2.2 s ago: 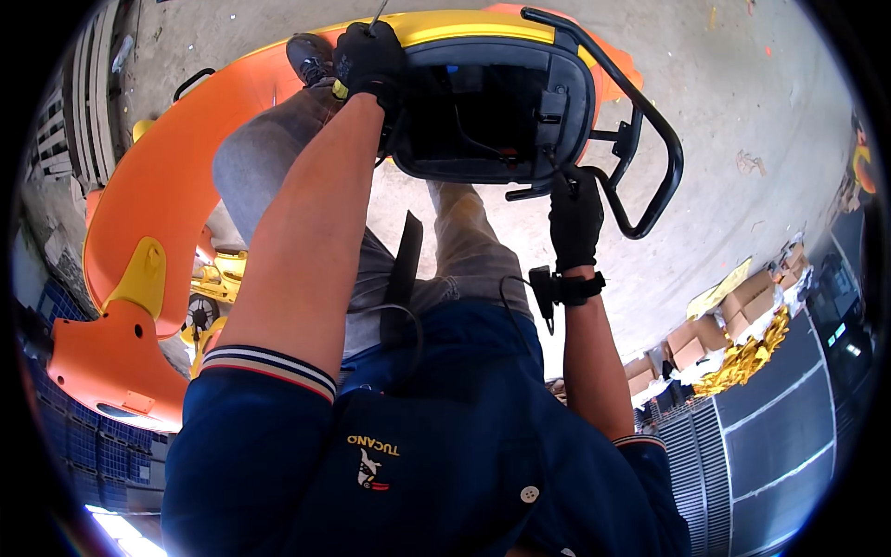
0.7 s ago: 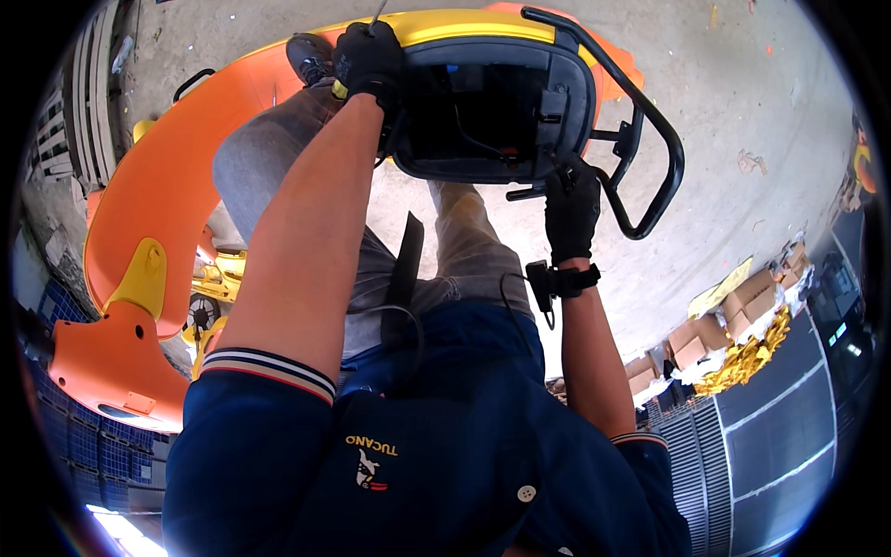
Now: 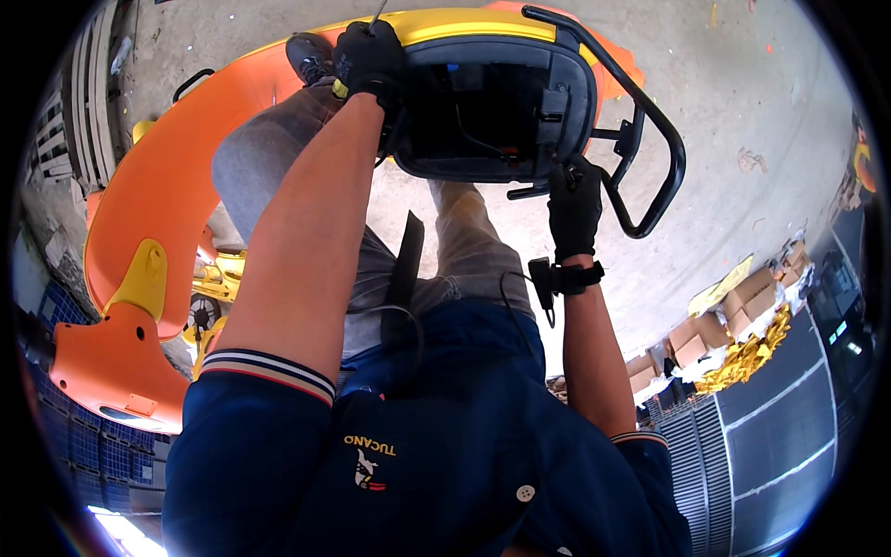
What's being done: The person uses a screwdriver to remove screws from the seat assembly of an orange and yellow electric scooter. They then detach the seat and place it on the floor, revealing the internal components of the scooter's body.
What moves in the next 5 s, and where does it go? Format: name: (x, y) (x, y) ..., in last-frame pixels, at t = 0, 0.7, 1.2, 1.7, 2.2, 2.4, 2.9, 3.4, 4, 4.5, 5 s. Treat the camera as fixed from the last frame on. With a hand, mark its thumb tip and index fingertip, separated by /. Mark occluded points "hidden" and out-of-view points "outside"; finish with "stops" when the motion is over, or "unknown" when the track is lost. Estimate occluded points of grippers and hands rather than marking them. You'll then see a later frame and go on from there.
small metal socket wrench: (561, 166) (561, 165) (562, 165) (566, 160) (565, 154) (558, 146) (563, 142) (558, 142) (572, 154) (562, 142) (556, 145)
right hand: (556, 170)/(562, 167) (557, 173)/(559, 169) (561, 175)/(565, 165) (563, 170)/(555, 170) (552, 150)/(551, 165) (547, 140)/(554, 158) (547, 139)/(559, 150) (543, 144)/(561, 151) (552, 159)/(557, 159) (546, 139)/(558, 152) (543, 143)/(555, 156)

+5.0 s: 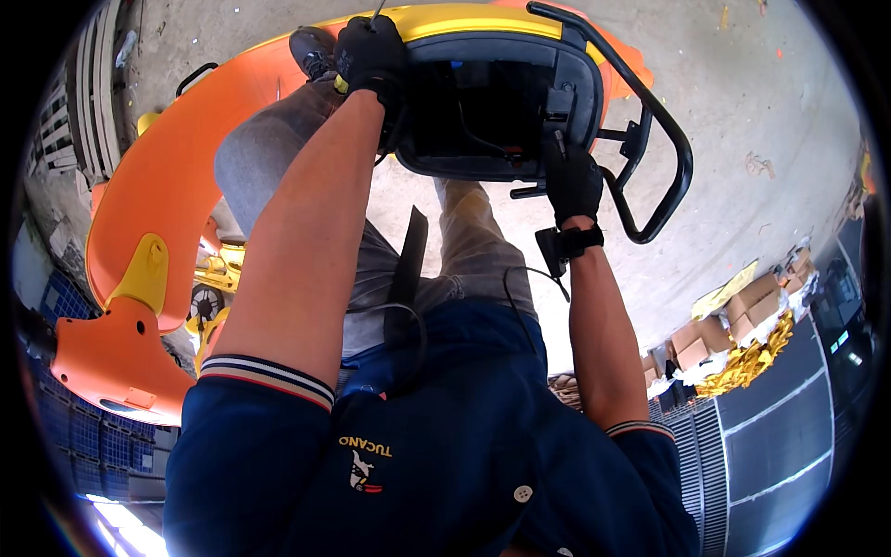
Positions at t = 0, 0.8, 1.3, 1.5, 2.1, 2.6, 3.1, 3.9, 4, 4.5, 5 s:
small metal socket wrench: (561, 143) (574, 152) (569, 141) (567, 145) (563, 149) (569, 153) (563, 164) (574, 172) (569, 167) stops
right hand: (547, 142)/(560, 154) (553, 159)/(558, 154) (552, 139)/(561, 150) (551, 144)/(560, 147) (550, 144)/(561, 155) (556, 155)/(565, 152) (560, 175)/(565, 174) (574, 171)/(580, 167) (569, 174)/(568, 179) (566, 169)/(562, 181) (563, 166)/(567, 168)

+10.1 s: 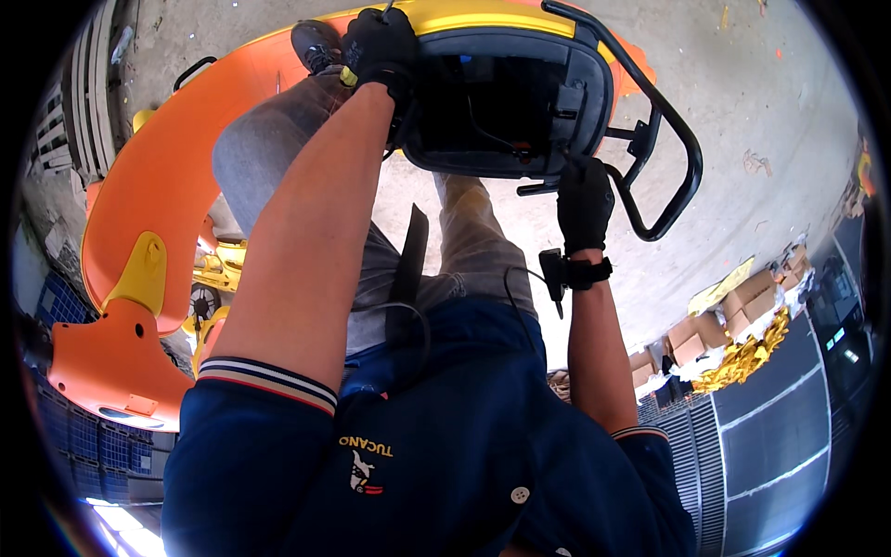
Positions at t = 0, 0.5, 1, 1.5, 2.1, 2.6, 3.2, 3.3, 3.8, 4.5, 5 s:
right hand: (566, 166)/(574, 163) (565, 167)/(565, 174) (574, 160)/(570, 163) (570, 159)/(571, 162) (572, 164)/(576, 163) (572, 161)/(578, 157) (571, 161)/(579, 157) (572, 159)/(578, 158) (573, 161)/(580, 149) (557, 157)/(553, 169) (559, 141)/(563, 152)

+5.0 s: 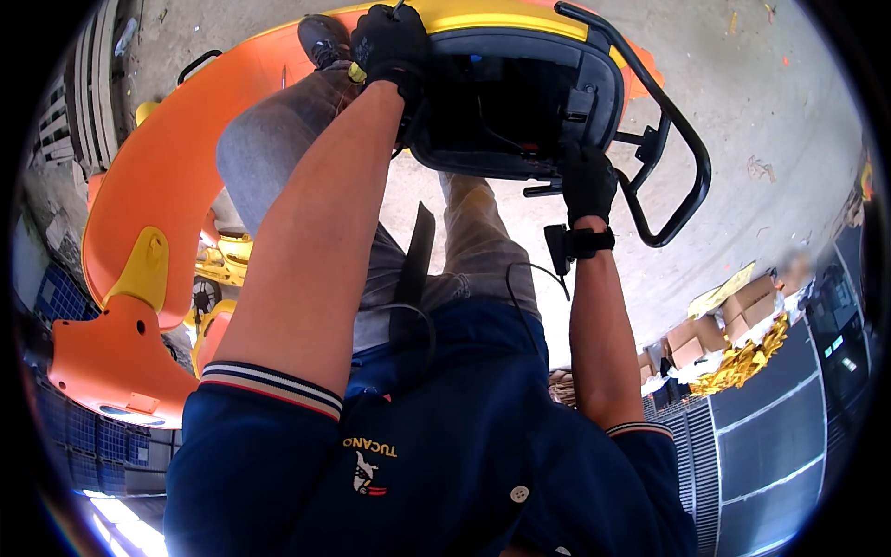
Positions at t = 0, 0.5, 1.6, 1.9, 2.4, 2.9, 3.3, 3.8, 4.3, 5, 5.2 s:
small metal socket wrench: (572, 148) (572, 150) (572, 152) (575, 150) (561, 140) (603, 105) (601, 104) (601, 103) (607, 115) (601, 107) (600, 106)
right hand: (567, 143)/(571, 154) (566, 146)/(573, 153) (567, 150)/(576, 159) (568, 150)/(571, 153) (576, 163)/(573, 148) (611, 119)/(612, 117) (604, 106)/(593, 110) (589, 103)/(604, 106) (600, 123)/(620, 122) (599, 124)/(615, 141) (603, 125)/(616, 143)

